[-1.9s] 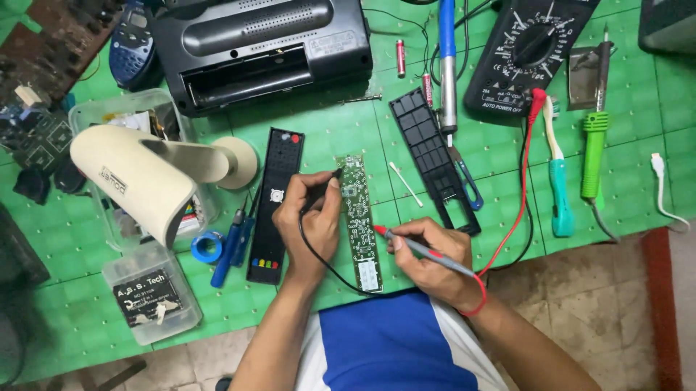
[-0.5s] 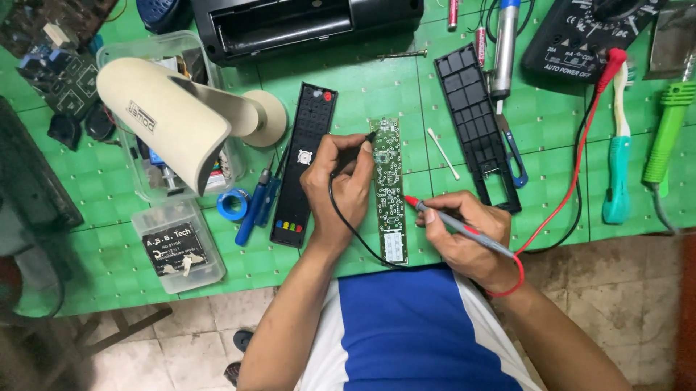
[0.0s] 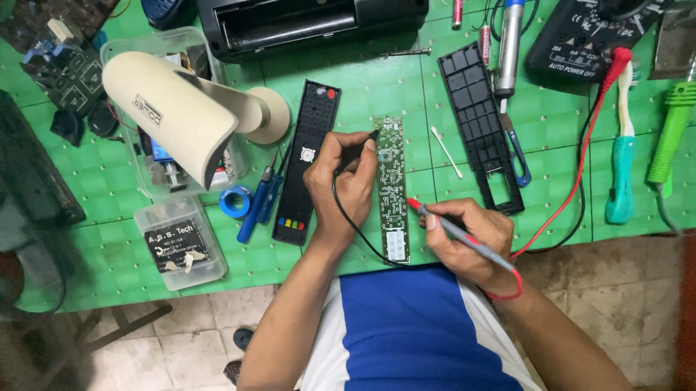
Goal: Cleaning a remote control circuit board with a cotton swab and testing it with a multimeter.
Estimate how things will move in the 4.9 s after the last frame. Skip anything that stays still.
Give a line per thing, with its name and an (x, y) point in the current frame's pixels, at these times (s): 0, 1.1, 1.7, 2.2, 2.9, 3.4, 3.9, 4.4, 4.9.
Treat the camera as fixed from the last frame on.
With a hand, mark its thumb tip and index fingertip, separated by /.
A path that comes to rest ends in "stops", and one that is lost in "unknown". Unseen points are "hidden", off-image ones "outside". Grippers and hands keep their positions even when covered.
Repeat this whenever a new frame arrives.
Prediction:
red and grey multimeter probe: (461, 235) (413, 263) (424, 265) (446, 245) (462, 257) (464, 268) (463, 266) (468, 264) (479, 262)
right hand: (428, 214)/(427, 208) (394, 227)/(399, 220) (404, 229)/(406, 226) (422, 218)/(424, 214) (435, 251)/(429, 233) (432, 263)/(425, 261) (433, 260)/(424, 261) (439, 258)/(430, 261) (445, 253)/(437, 258)

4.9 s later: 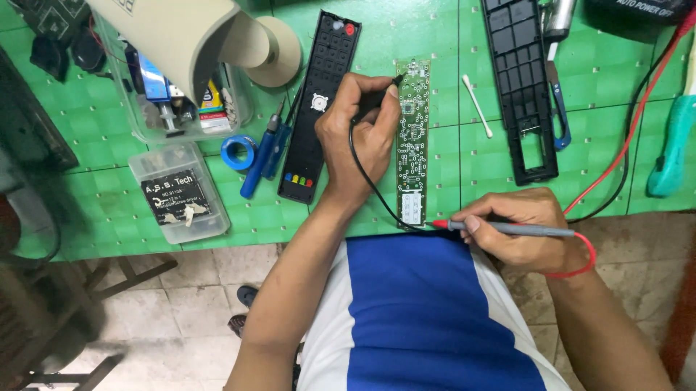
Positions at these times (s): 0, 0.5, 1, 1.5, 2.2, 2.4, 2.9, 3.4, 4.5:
red and grey multimeter probe: (502, 228) (501, 227) (480, 221) (469, 216) (504, 164) (495, 157) (489, 157) stops
right hand: (465, 217)/(456, 223) (464, 217)/(454, 219) (443, 218)/(436, 217) (436, 216)/(431, 221) (459, 146)/(464, 126) (452, 132)/(456, 120) (451, 131)/(452, 127) stops

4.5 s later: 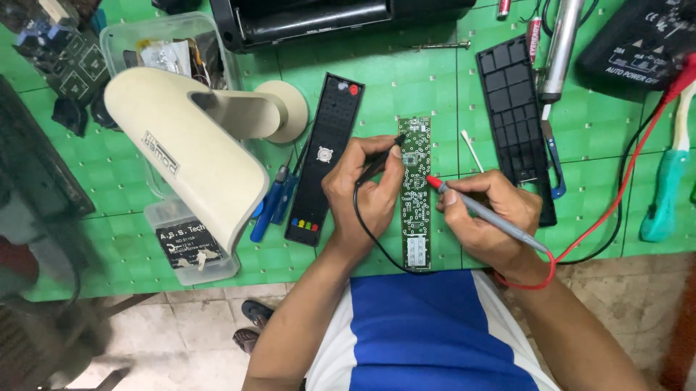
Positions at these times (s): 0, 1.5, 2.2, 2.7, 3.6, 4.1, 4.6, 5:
right hand: (448, 187)/(451, 186) (446, 192)/(452, 193) (449, 185)/(450, 184) (441, 187)/(440, 184) (441, 183)/(442, 179) (439, 186)/(441, 180) (449, 174)/(449, 170) (456, 193)/(458, 192)

